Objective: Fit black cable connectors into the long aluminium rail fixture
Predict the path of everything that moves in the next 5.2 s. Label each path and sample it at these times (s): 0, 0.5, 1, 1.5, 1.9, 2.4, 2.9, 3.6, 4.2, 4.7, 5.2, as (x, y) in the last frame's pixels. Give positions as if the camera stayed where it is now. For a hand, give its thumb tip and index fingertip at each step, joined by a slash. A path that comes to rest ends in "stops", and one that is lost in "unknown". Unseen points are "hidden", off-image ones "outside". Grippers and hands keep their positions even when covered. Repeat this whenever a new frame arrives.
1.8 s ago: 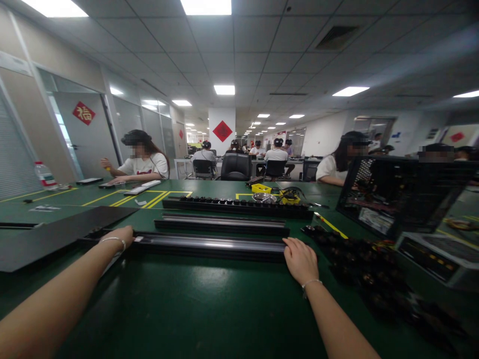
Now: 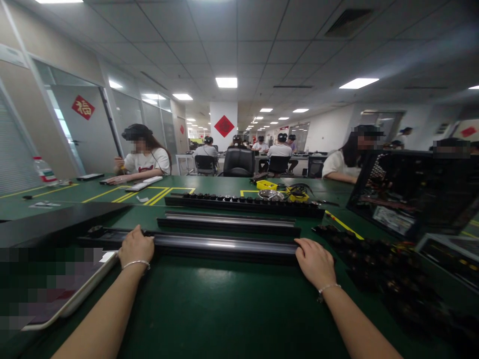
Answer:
black cable connector: (147, 234) (147, 234) (148, 234) (149, 234) (150, 235) (149, 236) (151, 236) (154, 235) (158, 236) (160, 237) (162, 237)
left hand: (149, 233)/(138, 227) (149, 233)/(138, 229) (151, 235)/(141, 229) (151, 234)/(144, 228) (152, 233)/(145, 228) (153, 233)/(144, 228) (156, 233)/(147, 227) (158, 234)/(150, 228) (163, 235)/(156, 227) (164, 235)/(157, 227) (168, 236)/(160, 228)

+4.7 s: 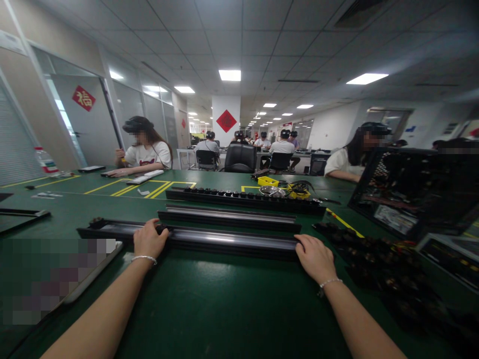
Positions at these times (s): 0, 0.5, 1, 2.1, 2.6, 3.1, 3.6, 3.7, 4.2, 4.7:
black cable connector: (160, 229) (162, 229) (165, 230) (168, 229) (170, 230) (172, 230) (172, 230) (173, 230) (176, 231) (178, 231)
left hand: (165, 228)/(158, 220) (168, 228)/(161, 220) (170, 229)/(163, 221) (173, 229)/(168, 221) (176, 229)/(170, 222) (177, 230)/(172, 222) (177, 230)/(172, 222) (178, 230)/(173, 222) (181, 231)/(176, 223) (184, 231)/(178, 223)

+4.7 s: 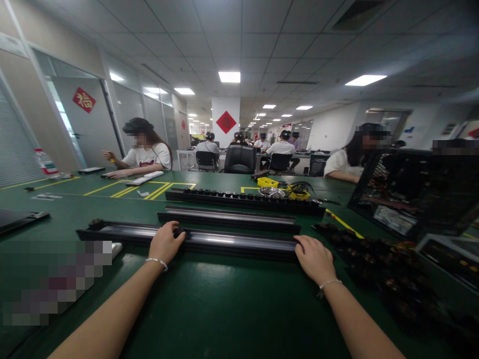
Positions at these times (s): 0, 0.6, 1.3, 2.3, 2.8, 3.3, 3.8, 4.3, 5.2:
black cable connector: (177, 232) (179, 232) (181, 233) (186, 233) (187, 233) (191, 233) (194, 234) (198, 234) (205, 236)
left hand: (183, 232)/(177, 224) (185, 232)/(180, 226) (187, 232)/(183, 227) (191, 233)/(188, 228) (192, 233)/(189, 228) (196, 235)/(193, 228) (199, 235)/(192, 227) (201, 237)/(195, 227) unknown

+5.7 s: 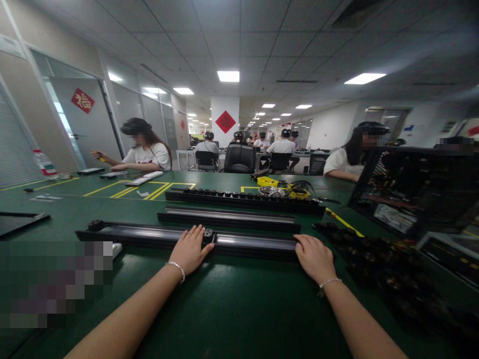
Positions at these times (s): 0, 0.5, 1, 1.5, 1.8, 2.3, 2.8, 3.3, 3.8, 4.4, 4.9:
black cable connector: (209, 236) (212, 237) (213, 237) (217, 237) (220, 237) (220, 238) (222, 238) (226, 238) (226, 238) (231, 238) (233, 238)

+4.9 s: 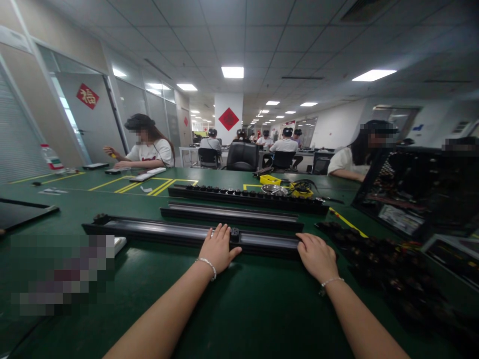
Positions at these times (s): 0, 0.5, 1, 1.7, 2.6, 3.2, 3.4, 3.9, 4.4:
black cable connector: (235, 235) (235, 236) (237, 237) (241, 237) (248, 237) (250, 238) (251, 238) (256, 237) (259, 237)
left hand: (239, 248)/(230, 229) (238, 246)/(232, 231) (238, 246)/(234, 232) (243, 248)/(237, 233) (243, 251)/(244, 236) (243, 254)/(244, 238) (243, 255)/(245, 238) (245, 258)/(249, 239) (248, 260)/(250, 239)
right hand: (302, 242)/(297, 236) (302, 243)/(296, 236) (302, 242)/(296, 236) (302, 243)/(296, 236) (302, 243)/(296, 236) (302, 243)/(296, 236) (302, 242)/(296, 236) (265, 240)/(267, 225) (258, 241)/(257, 232)

